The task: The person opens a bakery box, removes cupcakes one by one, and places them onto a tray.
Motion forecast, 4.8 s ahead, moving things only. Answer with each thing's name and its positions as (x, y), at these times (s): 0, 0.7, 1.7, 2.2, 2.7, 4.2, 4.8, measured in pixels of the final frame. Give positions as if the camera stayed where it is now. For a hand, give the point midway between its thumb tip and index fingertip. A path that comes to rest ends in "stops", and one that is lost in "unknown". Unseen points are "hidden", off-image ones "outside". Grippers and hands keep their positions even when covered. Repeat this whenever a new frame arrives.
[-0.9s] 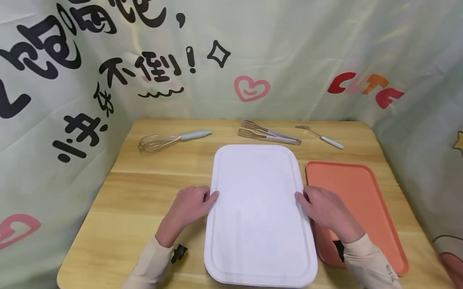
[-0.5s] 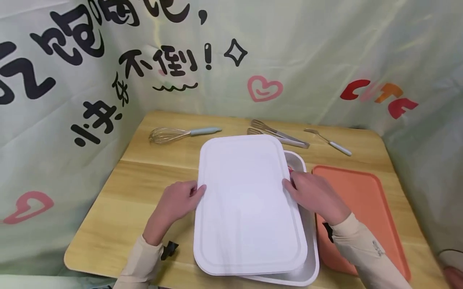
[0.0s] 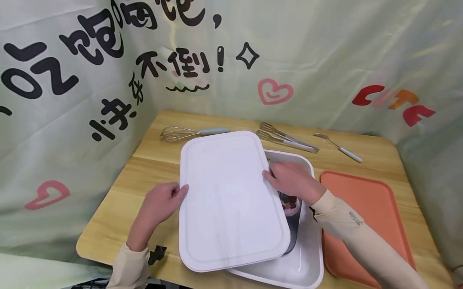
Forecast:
white plastic box lid: (231, 198) (202, 202) (175, 203) (168, 197) (167, 195) (171, 198) (171, 199)
left hand: (184, 194) (155, 207) (130, 209) (126, 204) (127, 200) (133, 205) (132, 205)
right hand: (275, 177) (243, 172) (214, 167) (207, 166) (207, 166) (205, 169) (200, 165)

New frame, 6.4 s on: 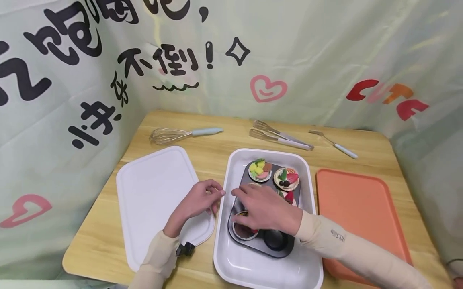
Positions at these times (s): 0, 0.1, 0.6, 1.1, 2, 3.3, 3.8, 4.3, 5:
chocolate cupcake with fruit topping: (245, 227) (245, 227) (245, 227) (243, 227) (244, 227) (262, 205) (302, 170) (326, 165) (334, 173)
right hand: (237, 207) (238, 214) (240, 227) (244, 230) (246, 229) (260, 206) (303, 172) (330, 169) (337, 175)

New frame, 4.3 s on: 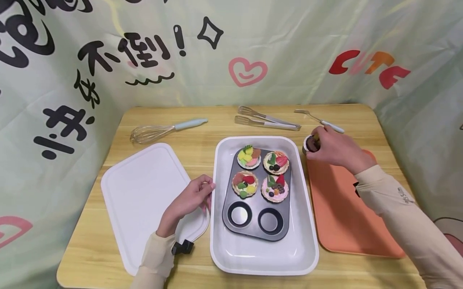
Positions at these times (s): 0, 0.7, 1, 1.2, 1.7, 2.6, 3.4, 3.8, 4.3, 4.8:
chocolate cupcake with fruit topping: (314, 144) (323, 150) stops
right hand: (318, 148) (325, 152) (324, 153) (324, 153) (322, 152) (292, 163) (272, 191) stops

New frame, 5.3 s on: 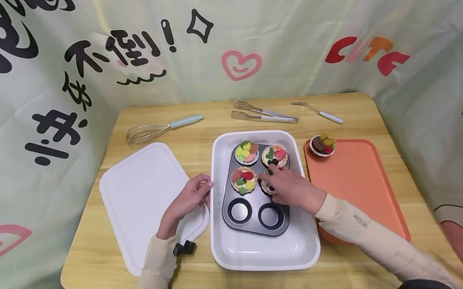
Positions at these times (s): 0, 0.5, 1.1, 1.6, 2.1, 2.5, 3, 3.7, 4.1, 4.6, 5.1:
pink frosted berry cupcake: (272, 185) (272, 185) (273, 183) (289, 168) (333, 144) (355, 135) (357, 140) (356, 143) stops
right hand: (271, 189) (270, 189) (271, 188) (290, 169) (328, 145) (353, 136) (356, 139) (355, 142) (354, 142) (359, 136) (347, 128)

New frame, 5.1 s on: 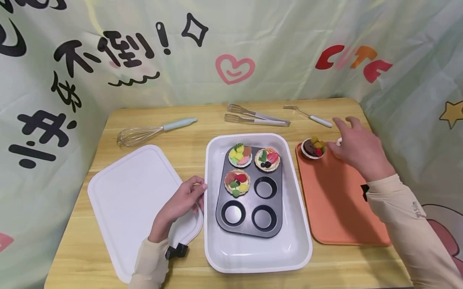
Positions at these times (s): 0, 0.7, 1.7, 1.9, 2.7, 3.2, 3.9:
right hand: (337, 132) (282, 138) (233, 180) (233, 186) (234, 186) stops

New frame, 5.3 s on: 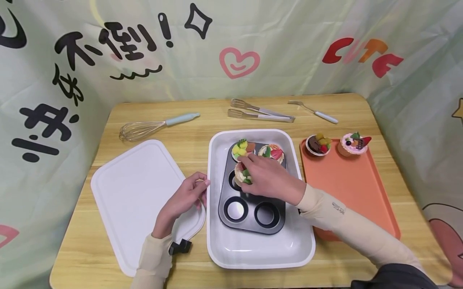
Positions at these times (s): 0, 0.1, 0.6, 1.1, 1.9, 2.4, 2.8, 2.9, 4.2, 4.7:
cream cupcake with red, green and yellow fruit: (245, 173) (247, 173) (264, 164) (291, 153) (324, 154) (327, 163) (324, 170) (324, 171) stops
right hand: (244, 172) (246, 172) (264, 162) (292, 151) (326, 154) (327, 159) (326, 168) (325, 169) (324, 171) (319, 160)

